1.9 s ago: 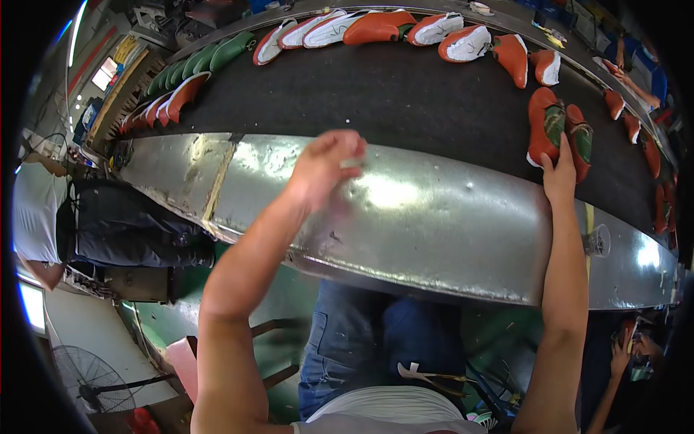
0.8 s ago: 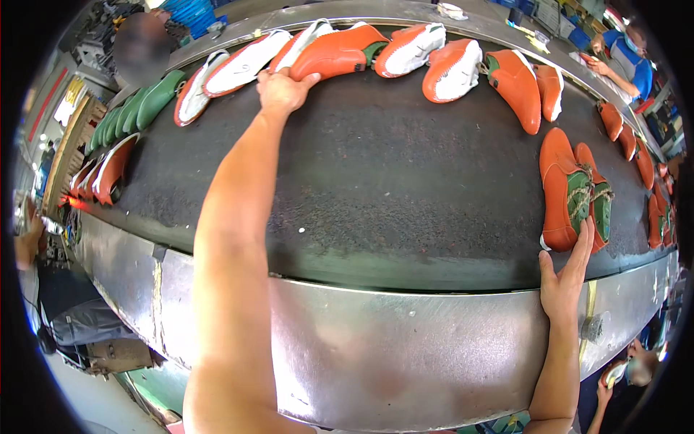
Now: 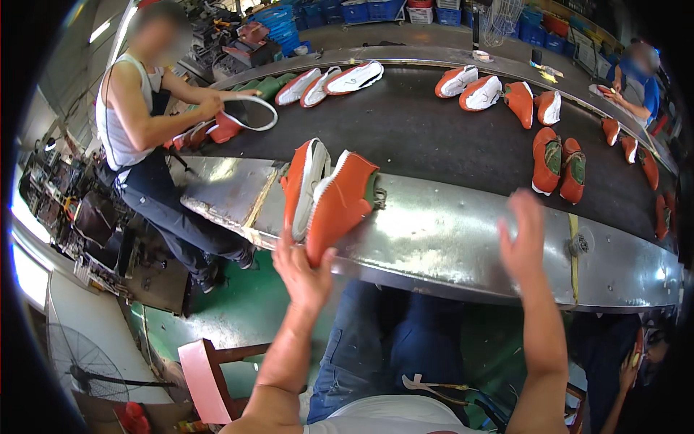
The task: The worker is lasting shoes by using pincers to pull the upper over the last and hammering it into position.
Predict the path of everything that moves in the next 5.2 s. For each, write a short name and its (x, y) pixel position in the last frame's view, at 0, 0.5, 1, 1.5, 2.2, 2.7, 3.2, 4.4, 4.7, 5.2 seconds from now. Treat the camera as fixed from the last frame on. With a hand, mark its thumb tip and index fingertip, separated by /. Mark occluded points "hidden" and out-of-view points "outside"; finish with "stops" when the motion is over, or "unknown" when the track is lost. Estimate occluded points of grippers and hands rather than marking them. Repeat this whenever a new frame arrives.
metal lasting pincers: (436, 386) (440, 401) (468, 383) (445, 380) (420, 377) (427, 359) (449, 344) (424, 391) (434, 370) (436, 358)
orange shoe on green last, marked S: (342, 204) (347, 251) (414, 391) (402, 388) (383, 386) (385, 383) (404, 377) (415, 372) (410, 375) (407, 374)
orange shoe on green last, marked S: (305, 187) (297, 233) stops
left hand: (327, 250)/(305, 245) (330, 256)/(357, 260) (398, 407)/(388, 372) (417, 352)/(420, 324) (393, 350)/(397, 330) (399, 351)/(403, 326) (392, 377)/(404, 340) (393, 359)/(397, 351) (403, 369)/(404, 346) (412, 375)/(422, 349)
right hand: (501, 225)/(513, 201) (446, 415)/(455, 404) (462, 401)/(462, 388) (440, 402)/(438, 389) (421, 390)/(426, 381) (422, 381)/(431, 377) (435, 365)/(438, 360) (434, 403)/(440, 389) (441, 382)/(447, 371) (438, 368)/(445, 359)

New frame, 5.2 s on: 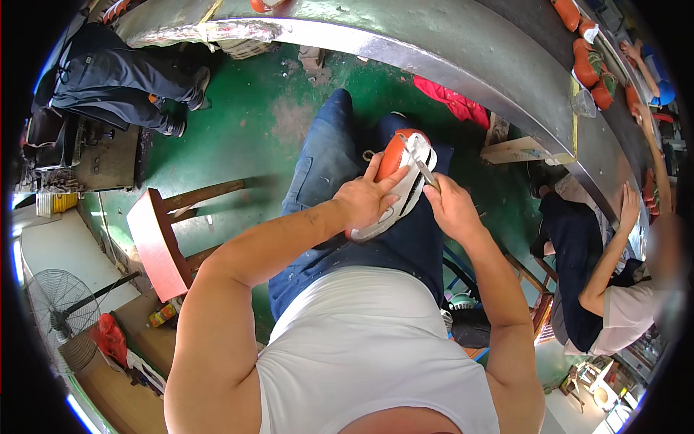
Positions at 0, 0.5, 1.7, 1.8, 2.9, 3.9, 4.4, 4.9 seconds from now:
metal lasting pincers: (425, 173) (411, 203) (408, 200) (407, 198) (430, 181) (398, 232) (423, 237) (429, 223)
orange shoe on green last, marked S: (395, 184) (393, 185) (388, 195) (388, 195) (390, 192) (387, 191) (393, 194) (385, 170)
left hand: (393, 196)/(404, 165) (373, 202)/(361, 175) (371, 174)/(385, 170) (369, 175)/(385, 170) (390, 183)/(404, 165) (395, 184)/(391, 163) (382, 227)/(367, 188) (365, 200)/(367, 158)
right hand: (427, 187)/(432, 179) (412, 214)/(422, 215) (425, 224)/(433, 214) (424, 223)/(432, 214) (427, 193)/(421, 207) (411, 254)/(413, 236) (427, 259)/(432, 254) (428, 238)/(421, 243)

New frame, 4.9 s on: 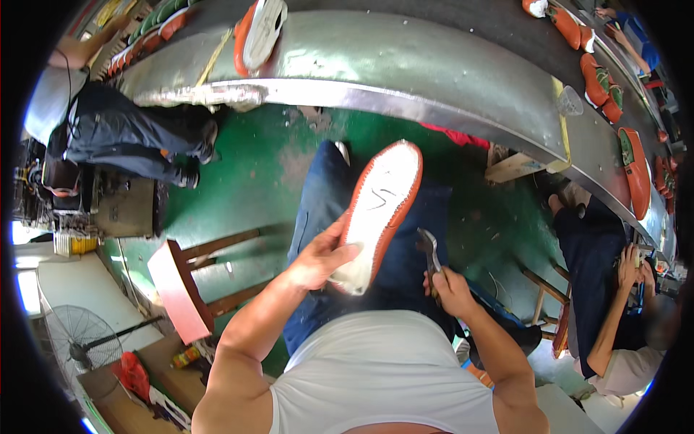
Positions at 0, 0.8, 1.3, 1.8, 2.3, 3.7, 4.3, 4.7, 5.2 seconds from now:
metal lasting pincers: (433, 258) (431, 245) (428, 242) (395, 179) (441, 134) (399, 223) (442, 257) (418, 201) (425, 202)
orange shoe on green last, marked S: (378, 215) outside outside stops
orange shoe on green last, marked S: (259, 35) (259, 35) (268, 79) (372, 222) (387, 222) (374, 222) (358, 208) (368, 209) (388, 222)
left hand: (360, 246)/(361, 205) outside (260, 33)/(273, 33) (370, 217)/(362, 165) (394, 202)/(396, 174) (372, 199)/(374, 170) (356, 225)/(336, 170) (369, 228)/(346, 166) (363, 229)/(376, 212)
right hand: (433, 273)/(427, 278) (437, 255)/(423, 266) (430, 260)/(422, 261) (395, 210)/(394, 180) (430, 164)/(432, 156) (410, 244)/(413, 228) (429, 279)/(428, 266) (397, 243)/(400, 215) (413, 232)/(421, 224)

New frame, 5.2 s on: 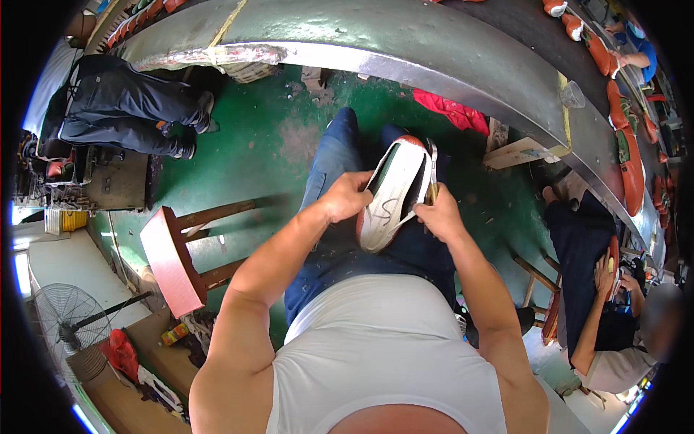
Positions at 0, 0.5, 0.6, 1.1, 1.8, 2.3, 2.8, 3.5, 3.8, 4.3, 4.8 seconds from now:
metal lasting pincers: (432, 174) (407, 210) (406, 213) (412, 185) (419, 168) (433, 201) (445, 203) (418, 199) (407, 203) (442, 190) (436, 184)
left hand: (370, 195)/(384, 179) (386, 223)/(379, 177) (377, 197)/(383, 178) (376, 181)/(376, 168) (394, 204)/(399, 174) (367, 220)/(365, 169) (407, 126)/(408, 143) (379, 178)/(387, 173) (380, 179)/(382, 170) (407, 182)/(393, 169) (410, 187)/(396, 177)
right hand: (419, 202)/(426, 195) (431, 225)/(428, 202) (432, 226)/(429, 208) (425, 209)/(430, 187) (423, 181)/(432, 184) (427, 223)/(429, 217) (441, 230)/(441, 221) (431, 224)/(438, 220) (409, 229)/(418, 227) (441, 213)/(436, 220) (438, 208)/(446, 213)

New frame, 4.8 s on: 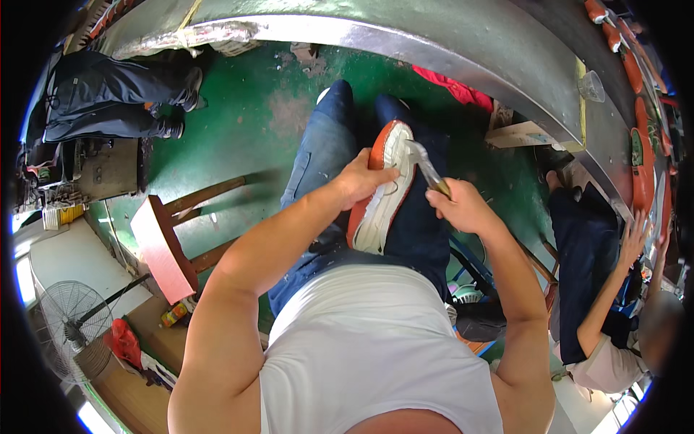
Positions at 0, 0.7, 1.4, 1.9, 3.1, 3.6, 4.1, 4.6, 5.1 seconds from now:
metal lasting pincers: (429, 174) (404, 225) (410, 246) (397, 225) (552, 72) (544, 72) stops
orange shoe on green last, marked S: (382, 187) (381, 187) (391, 191) (386, 187) (357, 177) (356, 176) (357, 192) (367, 178) (369, 180)
left hand: (401, 172)/(387, 159) (394, 182)/(383, 155) (379, 227)/(361, 181) (372, 233)/(356, 183) (323, 165)/(362, 143) (329, 143)/(370, 149) (337, 155)/(371, 160) (334, 147)/(378, 154) (354, 145)/(373, 148)
right hand: (431, 197)/(440, 202) (415, 246)/(418, 231) (422, 263)/(418, 265) (405, 235)/(413, 228) (550, 88)/(562, 87) (385, 209)/(386, 174) (370, 225)/(367, 208) (404, 192)/(398, 174) (391, 154)/(364, 161)

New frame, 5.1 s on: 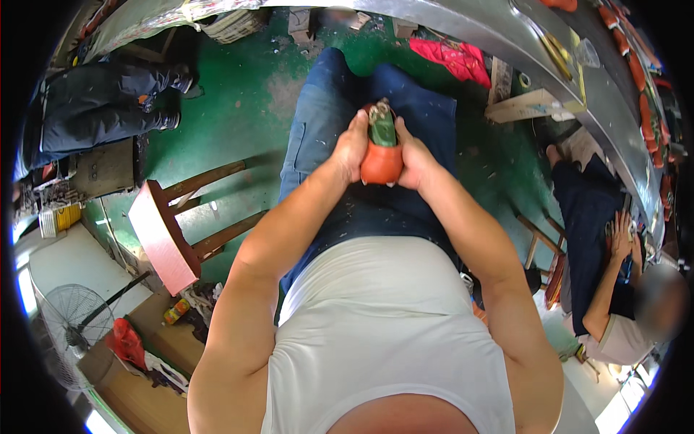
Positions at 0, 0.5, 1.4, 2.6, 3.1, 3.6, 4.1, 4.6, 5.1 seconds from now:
metal lasting pincers: (544, 39) (544, 39) (544, 39) (544, 39) (544, 39) (528, 59) (435, 77) (419, 45) (438, 48)
orange shoe on green last, marked S: (381, 144) (387, 146) outside outside stops
orange shoe with white marked insole: hidden hidden hidden outside outside outside (389, 119) (383, 137) (387, 135)
left hand: (364, 110)/(381, 115) (367, 126)/(369, 119) (355, 80)/(357, 80) outside outside outside (392, 109)/(383, 58) (383, 104)/(383, 76) (389, 101)/(388, 73)
right hand: (401, 118)/(373, 127) (410, 134)/(391, 136) outside (549, 70)/(560, 63) (534, 59)/(552, 47) (532, 104)/(543, 70) (412, 114)/(422, 78) (408, 89)/(409, 72) (424, 76)/(427, 75)

